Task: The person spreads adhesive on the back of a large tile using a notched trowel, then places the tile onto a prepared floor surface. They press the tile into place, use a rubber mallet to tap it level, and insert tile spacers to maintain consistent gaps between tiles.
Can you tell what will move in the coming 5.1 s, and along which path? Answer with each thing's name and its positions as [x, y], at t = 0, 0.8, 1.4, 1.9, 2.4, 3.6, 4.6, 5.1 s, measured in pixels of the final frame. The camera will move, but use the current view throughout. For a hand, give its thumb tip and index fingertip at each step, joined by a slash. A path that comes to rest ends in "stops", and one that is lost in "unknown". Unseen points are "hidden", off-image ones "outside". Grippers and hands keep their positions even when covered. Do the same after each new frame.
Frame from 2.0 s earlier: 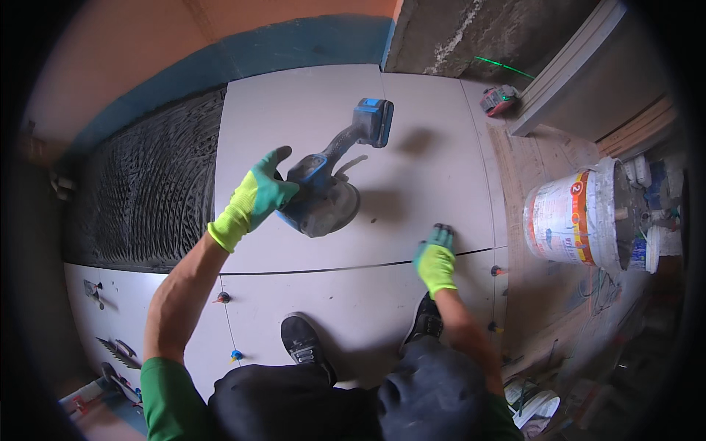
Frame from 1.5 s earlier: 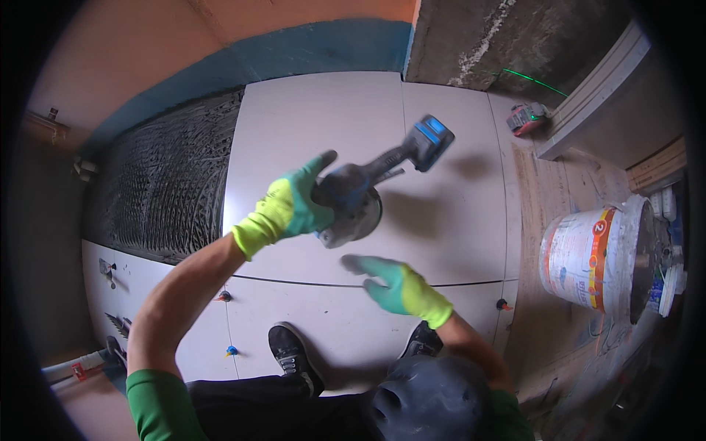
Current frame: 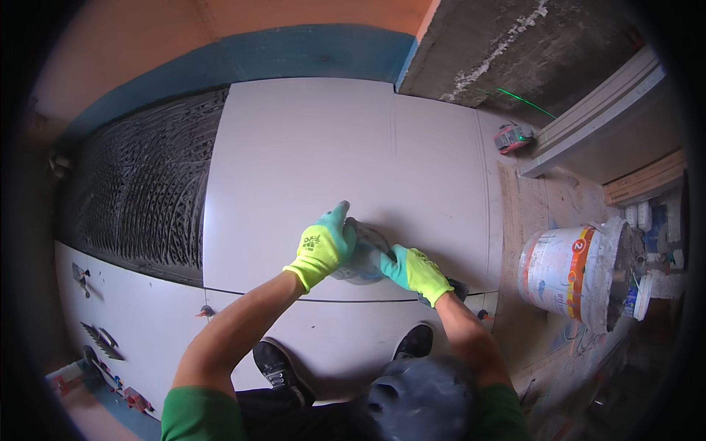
blue and grey cordless tile vibrator: [373, 257] [378, 260] [383, 263] [378, 258] [377, 259] [378, 259] [369, 182] [377, 186]
left hand: [346, 226]/[344, 206] [356, 222]/[350, 207] [361, 220]/[353, 217] [359, 221]/[352, 207] [358, 222]/[352, 207] [358, 220]/[350, 215] [340, 138]/[335, 135] [344, 146]/[340, 151]
right hand: [380, 256]/[393, 259] [382, 252]/[396, 262] [392, 249]/[405, 260] [388, 252]/[403, 261] [386, 251]/[400, 263] [385, 252]/[400, 262] [378, 179]/[398, 193] [391, 185]/[404, 195]

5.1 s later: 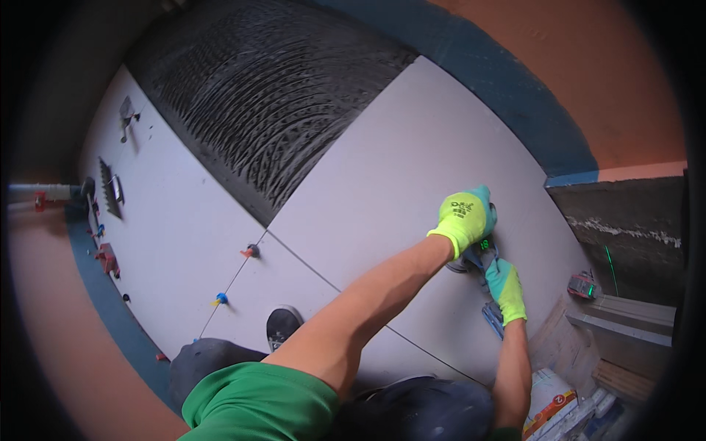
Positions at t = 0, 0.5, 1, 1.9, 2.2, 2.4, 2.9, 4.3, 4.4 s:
blue and grey cordless tile vibrator: [482, 254] [476, 272] [441, 241] [423, 253] [420, 264] [459, 267] [498, 257] [481, 330] [479, 329]
left hand: [489, 207]/[480, 204] [477, 225]/[466, 225] [437, 194]/[427, 195] [414, 208]/[403, 209] [420, 221]/[405, 221] [466, 222]/[449, 223] [507, 212]/[497, 218] [489, 294]/[478, 292] [486, 293]/[475, 290]
right hand: [489, 258]/[489, 271] [482, 273]/[480, 282] [454, 246]/[461, 249] [434, 256]/[437, 259] [421, 273]/[431, 280] [463, 277]/[466, 288] [504, 264]/[496, 279] [485, 343]/[482, 347] [482, 342]/[478, 346]

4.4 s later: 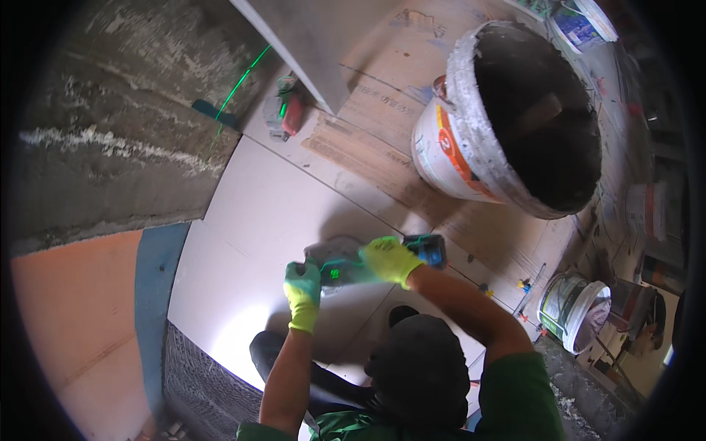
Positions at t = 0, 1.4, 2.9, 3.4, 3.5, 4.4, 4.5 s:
blue and grey cordless tile vibrator: [346, 265] [355, 278] [310, 292] [244, 247] [237, 240] [242, 238] [240, 254]
left hand: [308, 263]/[308, 272] [321, 278]/[319, 284] [269, 286]/[271, 293] [213, 248]/[217, 257] [209, 241]/[213, 250] [212, 242]/[216, 247] [209, 259]/[214, 261]
right hand: [352, 273]/[368, 260] [361, 295]/[376, 278] [321, 303]/[331, 294] [240, 256]/[258, 243] [239, 246]/[254, 235] [244, 240]/[259, 225] [242, 254]/[256, 238]

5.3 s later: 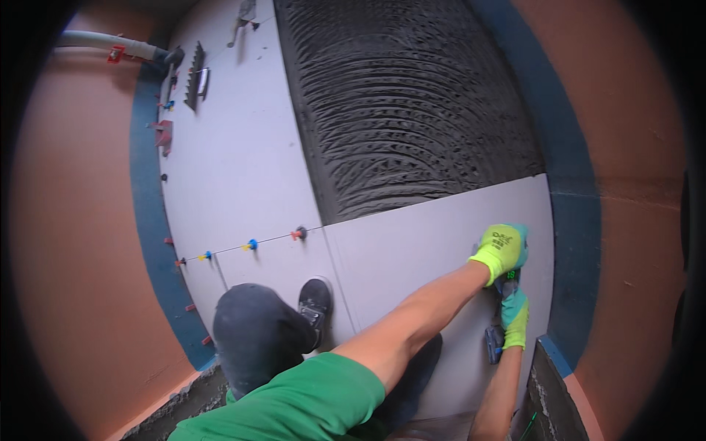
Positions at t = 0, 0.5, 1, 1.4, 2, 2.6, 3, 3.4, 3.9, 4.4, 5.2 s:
blue and grey cordless tile vibrator: [507, 284] [516, 270] [507, 272] [498, 280] [463, 280] [457, 279] [452, 280] [448, 281] [454, 282] [505, 305] [493, 304]
left hand: [521, 243]/[518, 240] [524, 228]/[520, 226] [514, 230]/[511, 229] [505, 239]/[503, 237] [466, 238]/[461, 233] [456, 240]/[451, 234] [452, 243]/[445, 238] [446, 243]/[442, 238] [453, 248]/[445, 242] [515, 272]/[510, 267] [493, 276]/[486, 268]
right hand: [505, 283]/[508, 291] [516, 275]/[515, 281] [510, 276]/[510, 280] [502, 283]/[505, 287] [474, 278]/[482, 279] [467, 280]/[475, 281] [462, 283]/[469, 283] [458, 284]/[466, 284] [457, 289]/[464, 289] [502, 310]/[506, 309] [501, 303]/[507, 303]

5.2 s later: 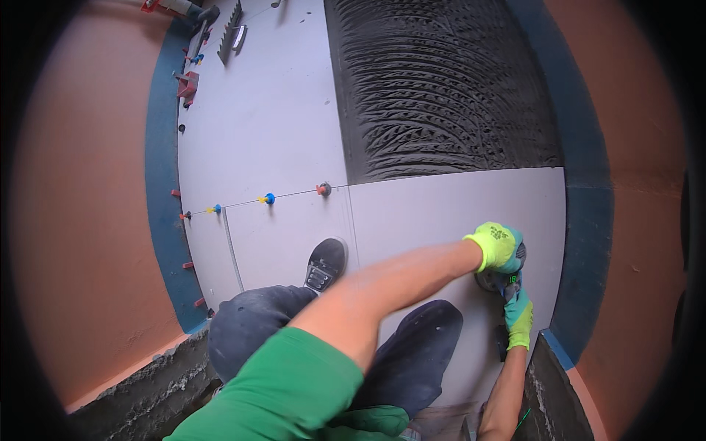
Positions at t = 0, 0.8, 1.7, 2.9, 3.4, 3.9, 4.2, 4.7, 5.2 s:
blue and grey cordless tile vibrator: [507, 282] [515, 284] [523, 281] [495, 264] stops
left hand: [510, 254]/[503, 248] [327, 193]/[330, 191] [335, 184]/[339, 183] [318, 190]/[309, 187] [315, 194]/[305, 192] [316, 193]/[307, 191] [317, 193]/[307, 193] [313, 226]/[324, 218] [312, 213]/[316, 207]
right hand: [510, 288]/[514, 291] [524, 299]/[525, 299] [534, 298]/[533, 296] [360, 191]/[373, 204] [354, 191]/[365, 202] [340, 193]/[352, 198] [359, 187]/[367, 192] [334, 228]/[337, 226] [358, 221]/[362, 219]

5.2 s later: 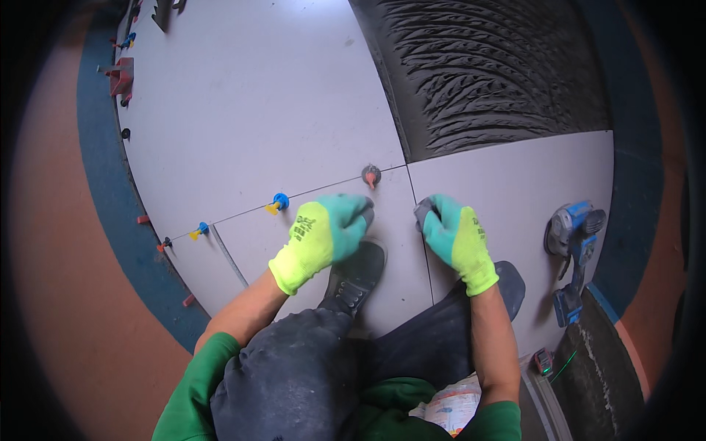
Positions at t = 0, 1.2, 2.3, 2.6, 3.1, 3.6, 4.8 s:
left hand: [360, 214]/[361, 203] [341, 170]/[328, 126] unknown
right hand: [429, 214]/[428, 207] [417, 161]/[426, 163] [419, 162]/[419, 159] [418, 161]/[420, 160] [393, 189]/[405, 198] [404, 159]/[406, 180] [371, 182]/[353, 197]

